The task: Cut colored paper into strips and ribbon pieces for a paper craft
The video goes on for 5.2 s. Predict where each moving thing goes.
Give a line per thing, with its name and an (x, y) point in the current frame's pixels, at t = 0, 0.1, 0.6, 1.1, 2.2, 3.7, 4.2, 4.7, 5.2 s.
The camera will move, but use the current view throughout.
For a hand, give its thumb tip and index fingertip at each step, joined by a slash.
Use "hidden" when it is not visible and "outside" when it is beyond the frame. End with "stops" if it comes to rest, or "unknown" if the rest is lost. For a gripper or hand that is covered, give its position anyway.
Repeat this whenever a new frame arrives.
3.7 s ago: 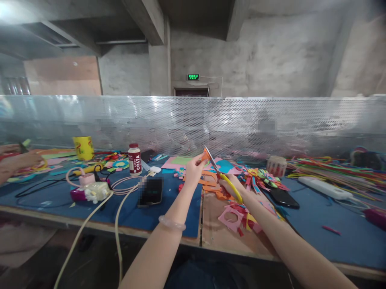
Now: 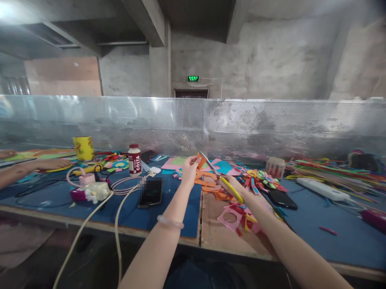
yellow and red handled scissors: (221, 178) (221, 178) (221, 178) (222, 178) (222, 178) (221, 179) (225, 177) stops
right hand: (215, 180)/(218, 186) (215, 181)/(218, 186) (216, 183)/(221, 186) (215, 182)/(219, 187) (215, 182)/(215, 181) (214, 182)/(216, 185) (220, 177)/(224, 185) (221, 174)/(224, 177) (221, 174)/(221, 177)

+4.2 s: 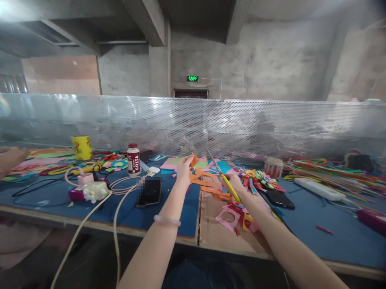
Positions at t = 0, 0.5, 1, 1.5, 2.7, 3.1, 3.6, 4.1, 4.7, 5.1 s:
yellow and red handled scissors: (224, 177) (226, 173) (225, 174) (220, 178) (219, 179) (218, 179) stops
left hand: (194, 156)/(194, 157) (200, 159)/(198, 159) (201, 159)/(198, 160) (194, 156)/(191, 157) stops
right hand: (218, 177)/(222, 185) (220, 174)/(222, 177) (219, 174)/(220, 177) (215, 180)/(216, 185) (215, 182)/(218, 187) (215, 182)/(219, 187) (215, 182)/(220, 187) (214, 181)/(220, 187) (214, 182)/(219, 188) (211, 183)/(214, 187)

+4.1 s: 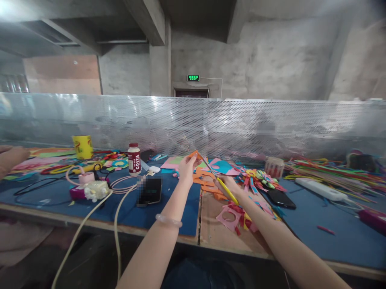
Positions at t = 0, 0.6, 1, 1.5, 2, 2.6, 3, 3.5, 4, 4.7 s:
yellow and red handled scissors: (218, 179) (217, 180) (216, 179) (218, 180) (218, 180) (222, 181) (222, 183) (228, 189) stops
small orange paper piece: (195, 156) (193, 156) (193, 156) (196, 156) (196, 156) (203, 159) (206, 159) (210, 163) (215, 174) (213, 195)
left hand: (197, 155)/(195, 156) (197, 154)/(198, 156) (197, 154)/(197, 156) (199, 155)/(200, 157) (200, 155)/(200, 156) (201, 154)/(207, 156) (205, 160)/(206, 157) (209, 162)/(210, 160) (212, 174)/(215, 171) (212, 204)/(213, 196)
right hand: (215, 181)/(221, 186) (214, 181)/(220, 187) (211, 183)/(215, 186) (213, 180)/(216, 186) (216, 181)/(218, 187) (223, 180)/(225, 182) (224, 184)/(227, 187) (215, 167)/(215, 176) (216, 179)/(212, 182) (212, 199)/(216, 208)

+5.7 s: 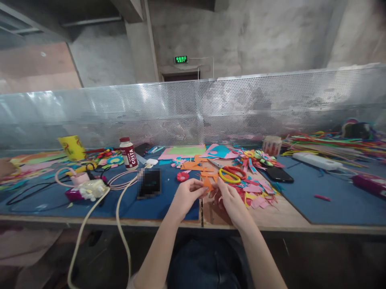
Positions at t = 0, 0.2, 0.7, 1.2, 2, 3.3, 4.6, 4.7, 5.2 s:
small orange paper piece: (209, 184) (209, 187) (208, 186) (209, 187) (208, 186) (207, 192) (203, 181) (204, 181) (205, 186)
left hand: (208, 188)/(206, 187) (208, 188)/(207, 190) (206, 188)/(205, 190) (206, 188)/(206, 190) (205, 188)/(207, 183) (202, 184)/(213, 187) (198, 188)/(205, 189) (198, 189)/(203, 189) (204, 192)/(210, 192)
right hand: (217, 181)/(212, 193) (211, 187)/(211, 192) (227, 195)/(225, 197) (217, 190)/(224, 191) (219, 192)/(222, 203) (212, 196)/(213, 204) (207, 202)/(197, 185) (208, 203)/(198, 186) (212, 201)/(202, 185)

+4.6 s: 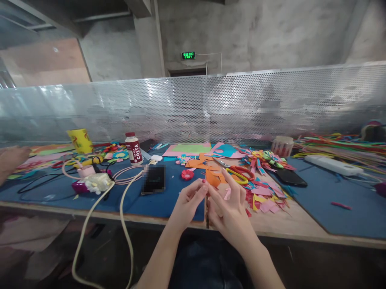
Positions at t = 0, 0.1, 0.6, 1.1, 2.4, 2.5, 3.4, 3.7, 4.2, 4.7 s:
small orange paper piece: (210, 181) (211, 180) (212, 185) (216, 185) (214, 188) (214, 187) (211, 189) (212, 188) (218, 188) (220, 191)
left hand: (205, 188)/(212, 189) (204, 188)/(209, 189) (211, 192)/(218, 192) (216, 193)/(212, 182) (213, 187)/(214, 191) (213, 187)/(214, 191) (210, 186)/(212, 191) (211, 187)/(213, 190) (220, 199)/(219, 194) (219, 202)/(222, 195)
right hand: (214, 202)/(204, 184) (214, 203)/(204, 185) (219, 202)/(209, 184) (223, 191)/(219, 180) (220, 193)/(217, 190) (221, 192)/(219, 191) (219, 196)/(210, 188) (219, 194)/(211, 186) (220, 190)/(219, 180) (221, 189)/(223, 188)

